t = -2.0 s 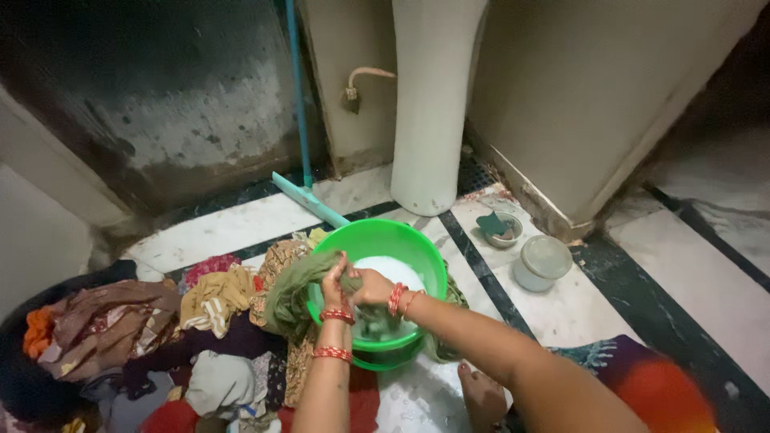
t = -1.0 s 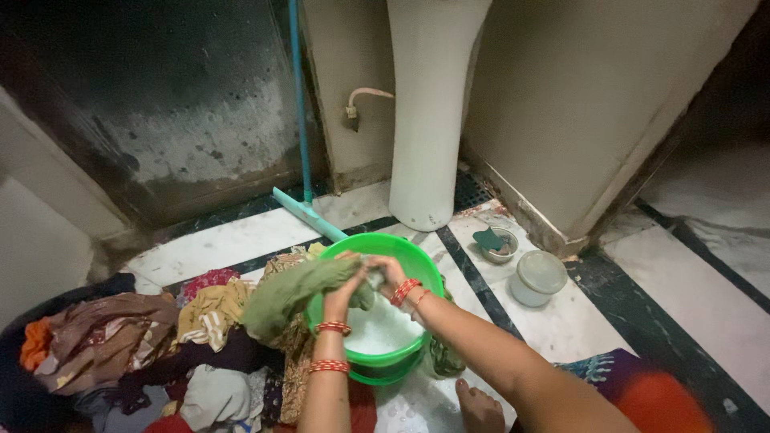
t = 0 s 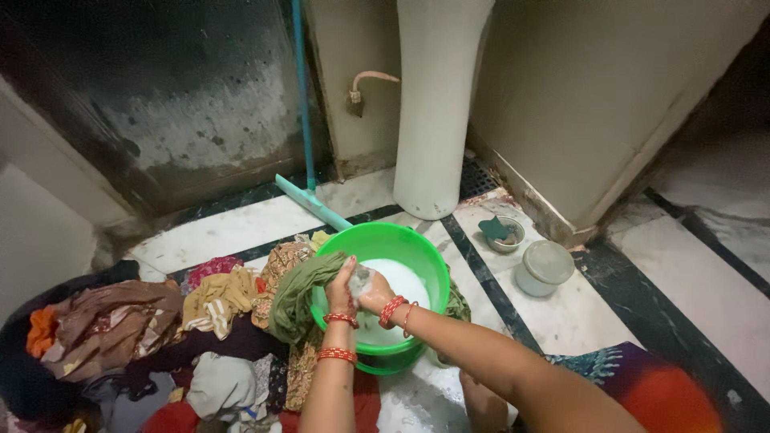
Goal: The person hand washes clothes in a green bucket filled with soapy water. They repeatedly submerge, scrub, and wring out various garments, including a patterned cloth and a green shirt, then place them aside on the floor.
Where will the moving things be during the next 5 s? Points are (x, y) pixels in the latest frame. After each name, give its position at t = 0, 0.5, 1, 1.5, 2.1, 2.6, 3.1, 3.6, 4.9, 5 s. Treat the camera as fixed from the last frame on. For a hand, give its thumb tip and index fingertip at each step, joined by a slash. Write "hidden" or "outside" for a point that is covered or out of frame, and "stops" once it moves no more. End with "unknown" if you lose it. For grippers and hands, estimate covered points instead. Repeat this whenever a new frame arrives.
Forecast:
olive green garment: (306, 291) (308, 292) (308, 304) (312, 268) (326, 273) (375, 279) (362, 288) (354, 280) (368, 296) (372, 296)
left hand: (351, 261)/(355, 255) (349, 261)/(354, 255) (349, 259)/(342, 253) (368, 257)/(367, 252) (369, 273)/(356, 264) (357, 277)/(356, 272) (329, 263)/(330, 255) (350, 269)/(348, 264) (344, 267)/(343, 263) (347, 277)/(350, 273)
right hand: (349, 288)/(347, 281) (362, 296)/(361, 285) (346, 292)/(350, 254) (355, 291)/(355, 272) (378, 289)/(370, 257) (367, 266)/(363, 235) (368, 268)/(363, 243) (375, 322)/(357, 315) (365, 274)/(346, 279) (370, 296)/(355, 303)

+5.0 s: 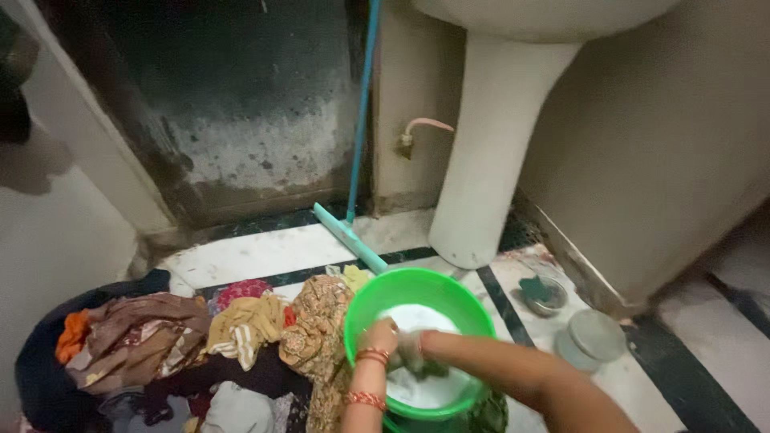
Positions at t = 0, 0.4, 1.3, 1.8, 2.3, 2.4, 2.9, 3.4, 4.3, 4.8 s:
olive green garment: (415, 358) (419, 355) (431, 344) (428, 333) (426, 324) (423, 323) (422, 332) (417, 335) (433, 361) (425, 367)
left hand: (391, 332)/(393, 327) (398, 336)/(397, 336) (390, 327)/(389, 318) (396, 335)/(395, 328) (442, 343)/(397, 285) (450, 338)/(401, 285) (410, 320)/(400, 296) (429, 345)/(414, 300) (434, 342)/(435, 326) (436, 341)/(425, 323)
right hand: (415, 359)/(396, 364) (402, 378)/(388, 380) (436, 306)/(409, 295) (407, 385)/(395, 380) (412, 302)/(402, 288) (414, 295)/(401, 281) (434, 342)/(415, 284) (423, 312)/(421, 286) (413, 329)/(406, 297) (406, 326)/(410, 308)

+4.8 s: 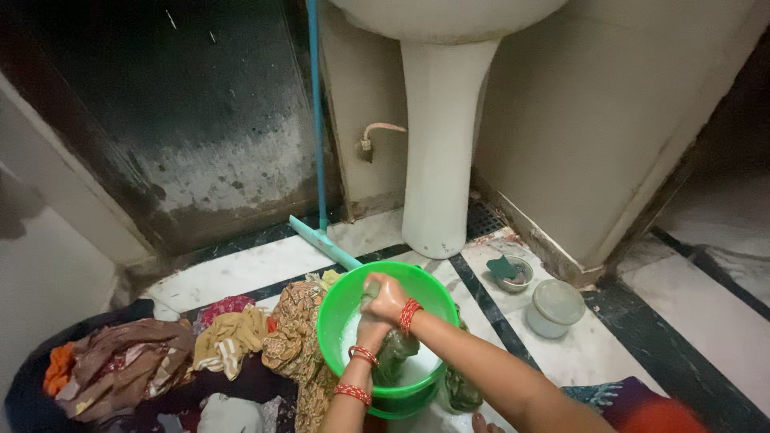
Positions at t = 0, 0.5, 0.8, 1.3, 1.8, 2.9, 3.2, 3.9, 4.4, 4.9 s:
olive green garment: (390, 339) (369, 318) (366, 308) (389, 283) (383, 280) (368, 288) (381, 284) (331, 276) (343, 269) (355, 263)
left hand: (400, 316)/(389, 303) (379, 305)/(371, 295) (376, 301)/(373, 287) (360, 279)/(358, 271) (348, 303)/(376, 290) (366, 302)/(375, 294) (360, 296)/(374, 290) (358, 295)/(366, 291) (371, 291)/(366, 275) (379, 293)/(375, 279)
right hand: (364, 303)/(366, 287) (357, 318)/(367, 269) (368, 322)/(358, 283) (386, 274)/(385, 263) (378, 287)/(378, 271) (360, 312)/(373, 287) (375, 292)/(373, 280) (347, 325)/(363, 259) (355, 327)/(374, 258) (365, 312)/(368, 284)

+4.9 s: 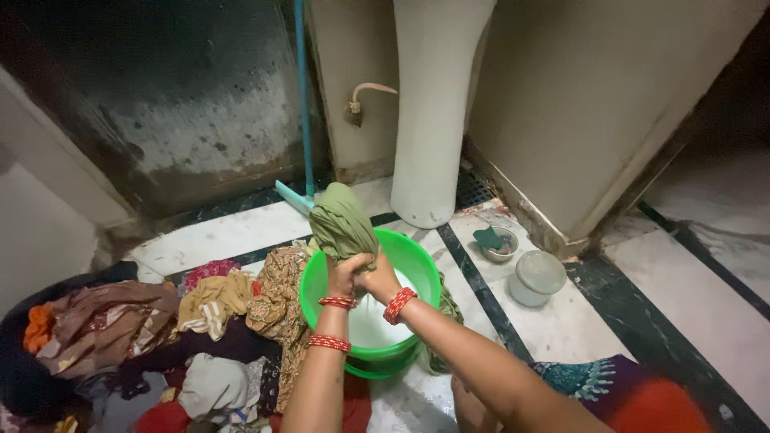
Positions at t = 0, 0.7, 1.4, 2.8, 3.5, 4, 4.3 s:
olive green garment: (343, 226) (314, 236) (320, 230) (353, 285) (355, 283) (369, 266) (367, 265)
left hand: (367, 257)/(363, 242) (337, 239)/(328, 230) (352, 249)/(348, 237) (350, 260)/(345, 241) (330, 258)/(337, 250) (336, 274)/(329, 258) (317, 251)/(316, 245)
right hand: (353, 275)/(356, 247) (338, 286)/(353, 231) (339, 273)/(340, 250) (360, 277)/(355, 243) (355, 251)/(358, 219) (375, 235)/(367, 215) (384, 231)/(377, 209)

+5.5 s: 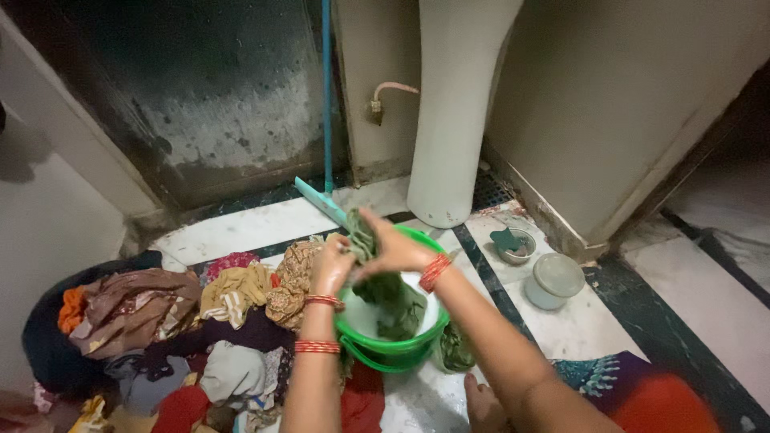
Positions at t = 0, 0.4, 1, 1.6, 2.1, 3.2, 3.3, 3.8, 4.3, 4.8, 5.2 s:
olive green garment: (385, 283) (385, 306) (383, 289) (381, 268) (374, 223) (372, 263) (372, 246) (386, 222) (397, 301) (389, 294) (384, 289)
left hand: (356, 255)/(350, 248) (369, 274)/(370, 269) (375, 272)/(368, 264) (333, 243)/(352, 247) (323, 249)/(346, 251) (377, 252)/(336, 228) (390, 261)/(342, 226) (391, 280)/(383, 268) (372, 270)/(363, 257) (369, 272)/(358, 258) (354, 258)/(349, 253)
right hand: (361, 261)/(359, 205) (368, 289)/(361, 272) (385, 319)/(378, 310) (374, 243)/(351, 233) (374, 191)/(346, 155) (367, 244)/(354, 233) (362, 224)/(347, 208) (372, 182)/(360, 158) (376, 290)/(363, 251) (374, 312)/(367, 304) (373, 267)/(365, 265)

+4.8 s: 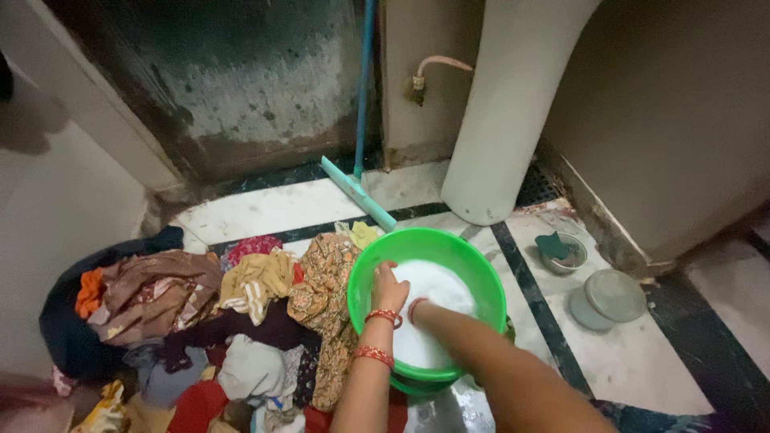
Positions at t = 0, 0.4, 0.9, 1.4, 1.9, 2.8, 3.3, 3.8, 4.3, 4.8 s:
olive green garment: (424, 310) (418, 302) (427, 288) (419, 292) (414, 295) (415, 289) (416, 284) (417, 275) (417, 298) (421, 295)
left hand: (403, 281)/(392, 264) (388, 265)/(382, 257) (376, 264)/(377, 259) (378, 262)/(381, 258) (381, 261)/(384, 257) (394, 263)/(389, 256) (439, 294)/(392, 248) (394, 275)/(378, 256) (413, 282)/(389, 242) (434, 308)/(421, 269)
right hand: (402, 320)/(394, 309) (407, 276)/(398, 272) (433, 242)/(404, 236) (416, 333)/(404, 330) (415, 283)/(394, 272) (412, 316)/(404, 309) (407, 233)/(393, 219) (445, 276)/(435, 233) (413, 280)/(417, 238) (413, 272)/(410, 239)

